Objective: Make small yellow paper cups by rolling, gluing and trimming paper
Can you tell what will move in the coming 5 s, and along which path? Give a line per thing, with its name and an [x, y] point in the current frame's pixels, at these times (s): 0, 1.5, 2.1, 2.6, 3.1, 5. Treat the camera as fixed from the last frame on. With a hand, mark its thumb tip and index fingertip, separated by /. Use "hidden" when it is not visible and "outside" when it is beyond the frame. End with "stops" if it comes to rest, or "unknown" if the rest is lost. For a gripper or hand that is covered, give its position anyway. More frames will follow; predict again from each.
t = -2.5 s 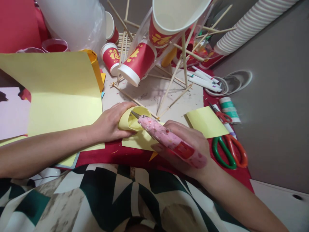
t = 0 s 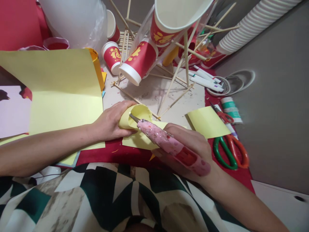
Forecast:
yellow paper tube: [134, 117] [134, 114] [133, 112] [133, 112] stops
left hand: [136, 130]/[139, 107] [133, 130]/[138, 104] [134, 128]/[136, 102] [135, 127]/[135, 102] stops
right hand: [149, 146]/[165, 149] [149, 150]/[170, 156] [151, 149]/[169, 155] [151, 147]/[173, 155] [153, 145]/[170, 151] unknown

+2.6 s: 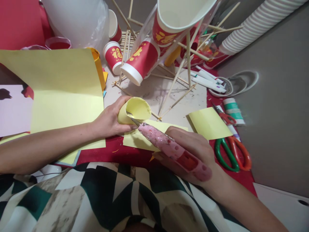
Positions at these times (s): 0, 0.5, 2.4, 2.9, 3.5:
pink hot glue gun: [172, 150] [175, 148] hidden [187, 147] [181, 149]

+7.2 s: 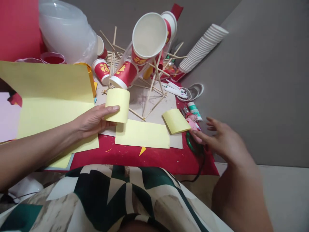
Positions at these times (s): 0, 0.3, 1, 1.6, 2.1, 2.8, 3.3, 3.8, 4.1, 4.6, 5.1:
yellow paper tube: [117, 106] [122, 110] [150, 120] [134, 126] [133, 124] [132, 123] [132, 123] [133, 126] [134, 133] [135, 130] [135, 130]
flat yellow paper strip: [142, 134] [142, 134] [142, 134] [142, 134] [142, 134] [142, 134] [142, 134] [142, 134] [145, 130] [149, 136] [141, 142]
left hand: [124, 107]/[124, 106] [128, 112]/[129, 111] [121, 150]/[122, 147] [111, 143]/[116, 146] unknown
right hand: [193, 129]/[202, 119] [150, 138]/[159, 118] [158, 113]/[166, 123] [138, 118]/[148, 125] [135, 116]/[144, 123] [134, 112]/[135, 104] [145, 109]/[140, 101] [141, 122]/[138, 115] [144, 129]/[139, 125] [146, 135]/[141, 120] [123, 158]/[113, 127]

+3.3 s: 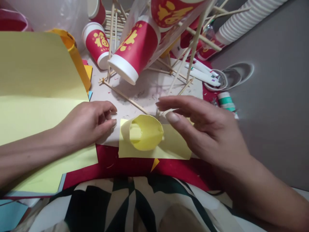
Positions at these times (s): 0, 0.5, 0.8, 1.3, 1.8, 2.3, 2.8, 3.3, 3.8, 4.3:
yellow paper tube: [142, 133] [144, 141] [146, 155] [150, 156] [150, 156] [139, 153] [132, 153] [140, 154] [147, 151] [145, 144]
flat yellow paper strip: [162, 145] [162, 145] [160, 140] [163, 146] [151, 151] stops
left hand: [115, 120]/[115, 119] [117, 121]/[117, 127] [118, 126]/[117, 131] [123, 130]/[122, 130] [119, 109]/[126, 98] [119, 111]/[129, 96] [119, 106]/[129, 93] [125, 124]/[131, 91] [161, 204]/[200, 156] [169, 187]/[176, 150]
right hand: [167, 119]/[157, 102] [158, 141]/[154, 129] [164, 155]/[156, 144] [170, 168]/[160, 140] [131, 211]/[114, 159] [128, 194]/[111, 144] [131, 203]/[109, 146] [188, 182]/[197, 144] [152, 175]/[151, 146] [151, 169]/[151, 145]

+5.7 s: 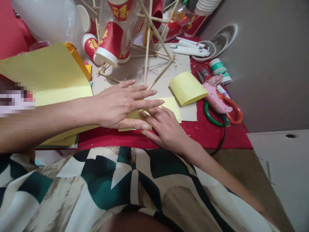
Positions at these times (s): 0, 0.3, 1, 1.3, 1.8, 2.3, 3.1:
yellow paper tube: [133, 115] [129, 106] [131, 109] [134, 110] [134, 107] [131, 111] [130, 107]
flat yellow paper strip: [154, 112] [154, 112] [145, 133] [152, 132] [149, 126] [148, 128] [151, 125]
right hand: [142, 131]/[141, 114] [142, 131]/[141, 114] [132, 107]/[131, 85] [132, 105]/[134, 105] [127, 84]/[129, 76] [117, 121]/[113, 95] [134, 101]/[140, 97]

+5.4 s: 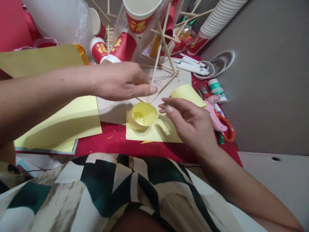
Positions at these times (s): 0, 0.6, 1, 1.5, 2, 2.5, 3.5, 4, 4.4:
yellow paper tube: [142, 117] [135, 120] [133, 122] [132, 120] [138, 121] [147, 117] [136, 139] [131, 139] [129, 139]
flat yellow paper strip: [155, 130] [155, 130] [146, 133] [141, 133] [154, 138] [156, 138] [163, 141] [158, 137] [156, 137]
left hand: [159, 90]/[142, 93] [122, 122]/[118, 128] [128, 131]/[120, 136] [125, 132]/[120, 136] [121, 133]/[122, 135] [126, 134]/[125, 135] [125, 109]/[121, 130] [125, 111]/[119, 126] [128, 110]/[118, 123]
right hand: [163, 108]/[160, 101] [129, 132]/[121, 100] [124, 131]/[120, 105] [122, 131]/[119, 105] [167, 101]/[156, 85] [156, 121]/[153, 119] [154, 120]/[156, 122] [146, 120]/[146, 122] [140, 118]/[139, 122]

